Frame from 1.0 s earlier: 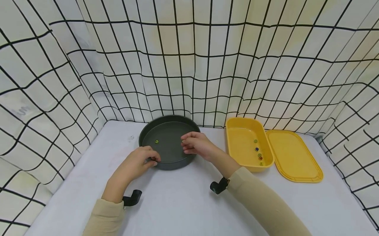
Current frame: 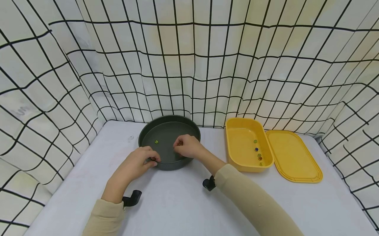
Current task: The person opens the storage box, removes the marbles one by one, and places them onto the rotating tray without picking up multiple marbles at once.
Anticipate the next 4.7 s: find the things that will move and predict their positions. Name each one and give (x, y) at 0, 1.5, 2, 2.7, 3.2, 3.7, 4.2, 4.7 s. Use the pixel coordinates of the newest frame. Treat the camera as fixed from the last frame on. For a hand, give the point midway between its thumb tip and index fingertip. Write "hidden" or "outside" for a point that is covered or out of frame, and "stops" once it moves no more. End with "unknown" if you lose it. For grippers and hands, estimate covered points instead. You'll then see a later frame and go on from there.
right hand: (168, 148) (167, 150) (190, 145) (223, 134) (225, 144) (224, 155) stops

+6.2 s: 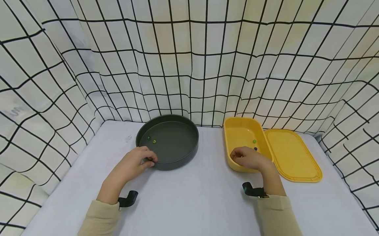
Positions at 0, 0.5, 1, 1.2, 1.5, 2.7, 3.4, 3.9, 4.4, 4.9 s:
green swirl marble: hidden hidden (233, 134) (235, 133) (234, 135) (191, 139) (176, 141) (170, 142) (165, 140) (164, 137)
right hand: (225, 159) (224, 145) (228, 129) (230, 127) (229, 126) (192, 134) (177, 138) (171, 139) (165, 137) (164, 135)

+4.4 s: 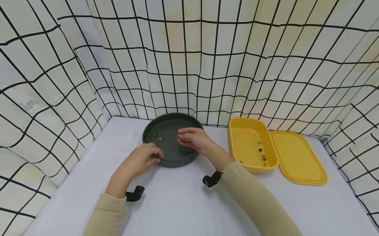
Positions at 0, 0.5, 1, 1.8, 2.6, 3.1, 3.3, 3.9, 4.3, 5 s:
right hand: (172, 135) (170, 133) (169, 132) (169, 131) (214, 132) (233, 134) (231, 139) (227, 153) (228, 155) (229, 157)

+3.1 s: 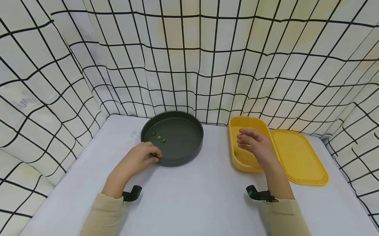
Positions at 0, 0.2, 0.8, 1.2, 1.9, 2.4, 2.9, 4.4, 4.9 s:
dark glass marble: hidden hidden hidden hidden hidden hidden (245, 140) (250, 134) (244, 133)
right hand: (233, 134) (231, 139) (227, 152) (227, 155) (229, 157) (229, 149) (237, 135) (244, 130) (238, 131)

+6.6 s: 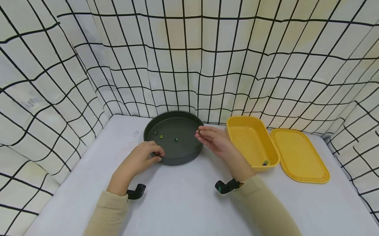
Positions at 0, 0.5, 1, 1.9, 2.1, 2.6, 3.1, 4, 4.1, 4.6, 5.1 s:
dark glass marble: (199, 132) (185, 132) (176, 136) (159, 143) stops
right hand: (192, 129) (178, 131) (172, 136) (177, 134) (179, 134) (193, 136) (214, 137) (240, 144) (240, 146) (244, 154) (239, 161)

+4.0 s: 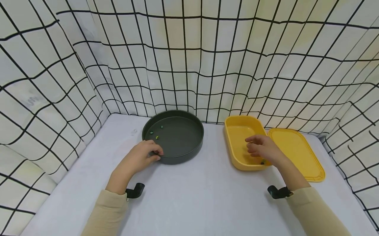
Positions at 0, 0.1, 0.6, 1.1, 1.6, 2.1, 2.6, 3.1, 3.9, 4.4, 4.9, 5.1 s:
yellowish glass marble: hidden hidden hidden hidden hidden hidden hidden (238, 141) (237, 136) (229, 135) (221, 135) (218, 135)
right hand: (238, 143) (238, 146) (242, 153) (237, 160) (231, 159) (229, 157) (227, 153) (230, 140) (231, 134) (223, 133) (215, 132) (212, 133)

